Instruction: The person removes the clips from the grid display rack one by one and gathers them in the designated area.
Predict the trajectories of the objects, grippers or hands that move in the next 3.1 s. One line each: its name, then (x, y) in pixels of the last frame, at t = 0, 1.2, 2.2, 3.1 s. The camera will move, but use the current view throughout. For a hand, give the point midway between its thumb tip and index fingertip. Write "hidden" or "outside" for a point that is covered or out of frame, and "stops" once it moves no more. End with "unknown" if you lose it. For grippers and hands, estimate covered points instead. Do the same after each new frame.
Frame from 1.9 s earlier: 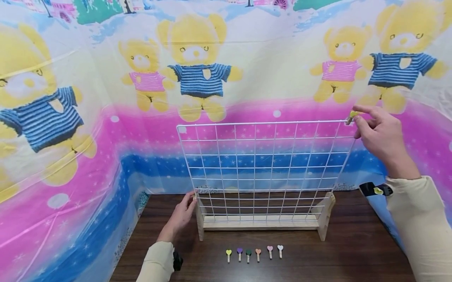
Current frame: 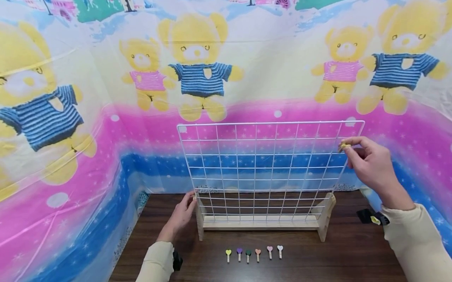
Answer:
yellow heart clip: (344, 146) (307, 209) (297, 239) (294, 251)
right hand: (331, 146) (296, 206) (288, 232) (286, 240)

